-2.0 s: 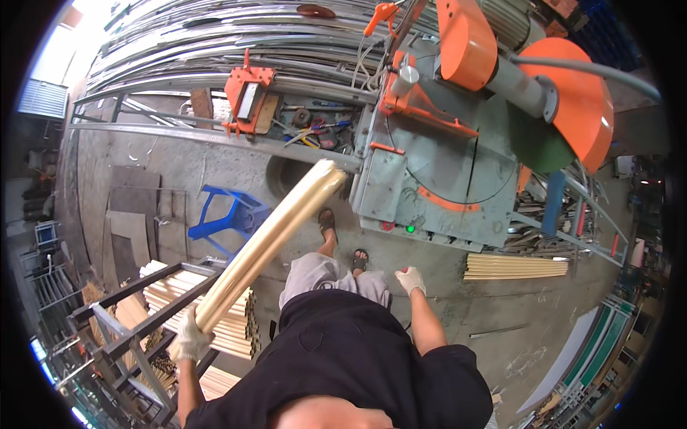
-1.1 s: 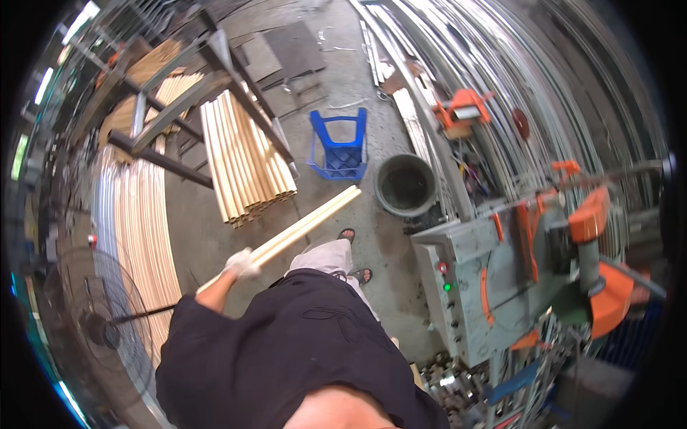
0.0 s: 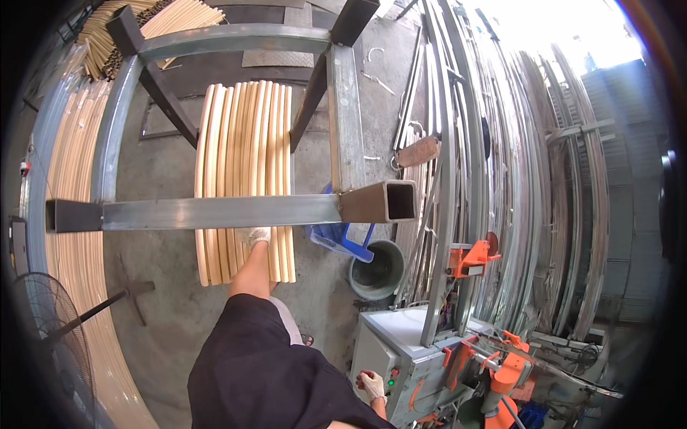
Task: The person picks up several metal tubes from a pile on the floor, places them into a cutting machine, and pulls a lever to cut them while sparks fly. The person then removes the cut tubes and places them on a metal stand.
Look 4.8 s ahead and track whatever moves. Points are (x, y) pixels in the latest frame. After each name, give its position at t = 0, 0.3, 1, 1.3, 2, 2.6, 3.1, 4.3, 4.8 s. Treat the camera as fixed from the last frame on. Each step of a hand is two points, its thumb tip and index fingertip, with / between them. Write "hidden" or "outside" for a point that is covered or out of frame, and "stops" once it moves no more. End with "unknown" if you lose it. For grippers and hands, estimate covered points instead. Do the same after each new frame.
bunch of short beige metal tubes: (255, 177) (259, 176) (247, 201) (247, 201) hidden hidden hidden hidden hidden
left hand: (261, 216)/(247, 217) (269, 223)/(256, 218) outside unknown
right hand: (363, 373)/(361, 372) (354, 379)/(353, 378) (302, 396)/(301, 393) (269, 418)/(267, 414) (241, 410)/(237, 406) (282, 428)/(278, 426) (307, 409)/(298, 408) (312, 424)/(309, 423) outside

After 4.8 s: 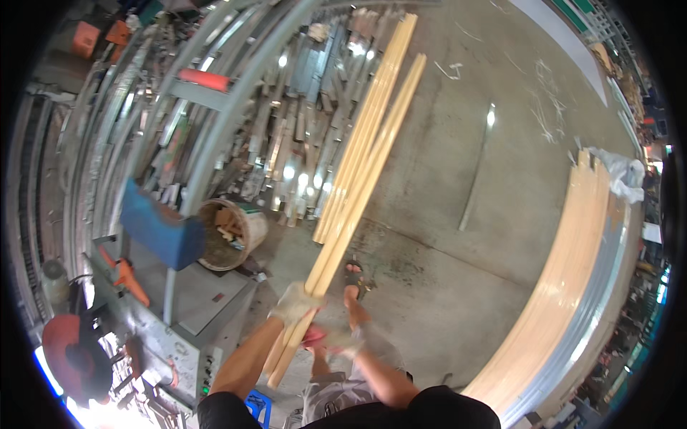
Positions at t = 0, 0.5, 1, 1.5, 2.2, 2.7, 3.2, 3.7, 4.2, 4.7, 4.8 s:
bunch of long beige metal tubes: (352, 214) (260, 418) outside outside (155, 409) (141, 382) (140, 378) (141, 382) stops
left hand: (326, 304)/(321, 303) outside outside outside outside (149, 388)/(146, 379) (148, 384)/(146, 376) (153, 388)/(154, 383) stops
right hand: (329, 308)/(314, 302) (300, 332)/(296, 328) outside outside (155, 349)/(141, 338) (176, 358)/(173, 343) (215, 391)/(211, 382) (207, 392)/(209, 388) (225, 372)/(231, 368) (232, 368)/(235, 363) (226, 375)/(229, 370)

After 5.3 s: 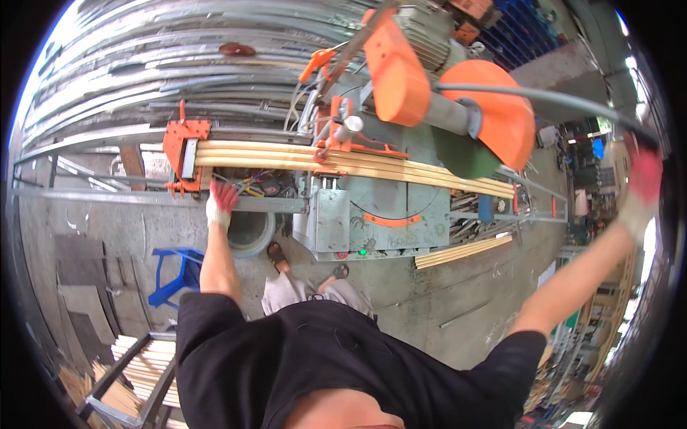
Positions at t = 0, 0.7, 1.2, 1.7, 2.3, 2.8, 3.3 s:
orange saw head with lever: (470, 116) (506, 210) (495, 211) (497, 215) (489, 216) (488, 215) (481, 214)
left hand: (210, 185)/(222, 181) (304, 278)/(302, 268) (498, 337)/(512, 321) (502, 334)/(505, 318) (497, 334)/(499, 319) (489, 335)/(494, 322) (478, 336)/(490, 329)

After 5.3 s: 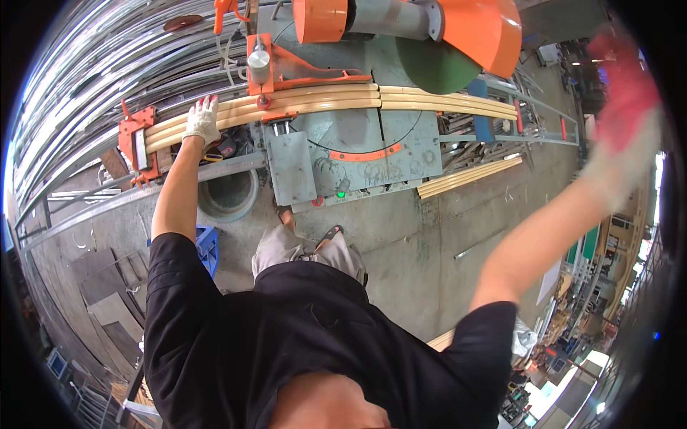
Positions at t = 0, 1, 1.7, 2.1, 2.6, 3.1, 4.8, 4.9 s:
bunch of short beige metal tubes: (258, 108) (255, 114) (231, 319) (236, 298) (304, 359) (232, 365) hidden hidden
orange saw head with lever: (438, 24) (419, 9) stops
left hand: (217, 131)/(217, 96) (209, 135)/(211, 116) (236, 343)/(219, 338) (249, 306)/(237, 301) (349, 371)/(339, 377) (246, 363)/(249, 368) (404, 115)/(411, 96) (405, 111)/(412, 93)
right hand: (596, 112)/(588, 91) (371, 218)/(378, 219) (370, 230)/(372, 228) (396, 246)/(397, 246) (351, 223)/(351, 222) (295, 261)/(297, 259) (395, 284)/(391, 284) (396, 284)/(392, 284)

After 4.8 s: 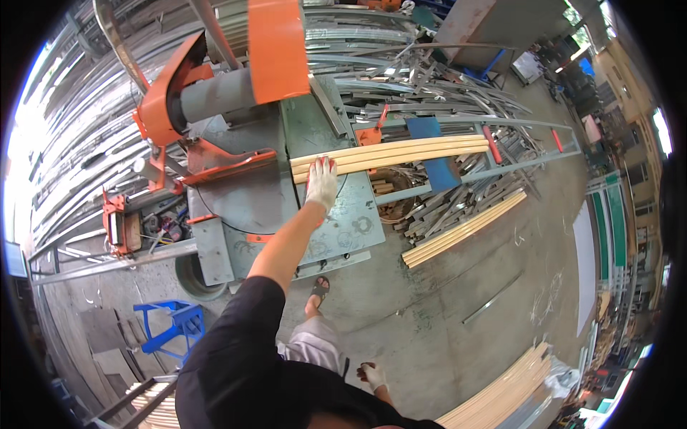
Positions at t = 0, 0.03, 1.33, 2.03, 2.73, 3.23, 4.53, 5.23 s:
bunch of long beige metal tubes: (392, 153) (392, 154) (199, 202) (187, 204) (205, 198) (200, 199) (205, 191) (205, 191)
orange saw head with lever: (258, 75) (258, 75) (258, 75) (258, 75) (258, 75) (258, 75) (247, 81) (217, 152)
left hand: (329, 183)/(332, 160) (331, 178)/(333, 156) (161, 228)/(159, 211) (154, 228)/(149, 206) (149, 224)/(148, 202) (148, 226)/(147, 205) (160, 218)/(155, 197) (192, 290)/(181, 263)
right hand: (363, 365)/(361, 365) (365, 365)/(362, 365) (316, 341)/(319, 340) (305, 319)/(309, 319) (312, 274)/(325, 275) (321, 281)/(323, 278) unknown

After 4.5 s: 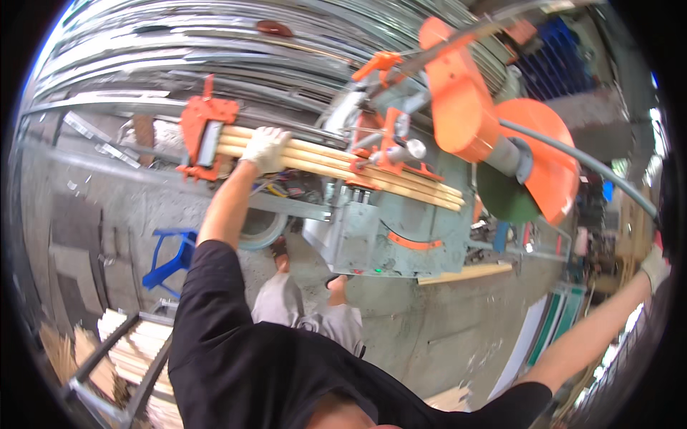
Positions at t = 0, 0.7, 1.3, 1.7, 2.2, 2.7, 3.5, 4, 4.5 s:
orange saw head with lever: (518, 161) (514, 219) (497, 216) (498, 221) (496, 226) (489, 220) (489, 213) (542, 219) (533, 167)
left hand: (283, 163)/(288, 135) (395, 288)/(396, 261) (498, 373)/(516, 366) (497, 373)/(512, 366) (494, 374)/(508, 367) (485, 372)/(501, 367) (469, 380)/(486, 369) (334, 247)/(333, 221) (290, 166)/(302, 137)

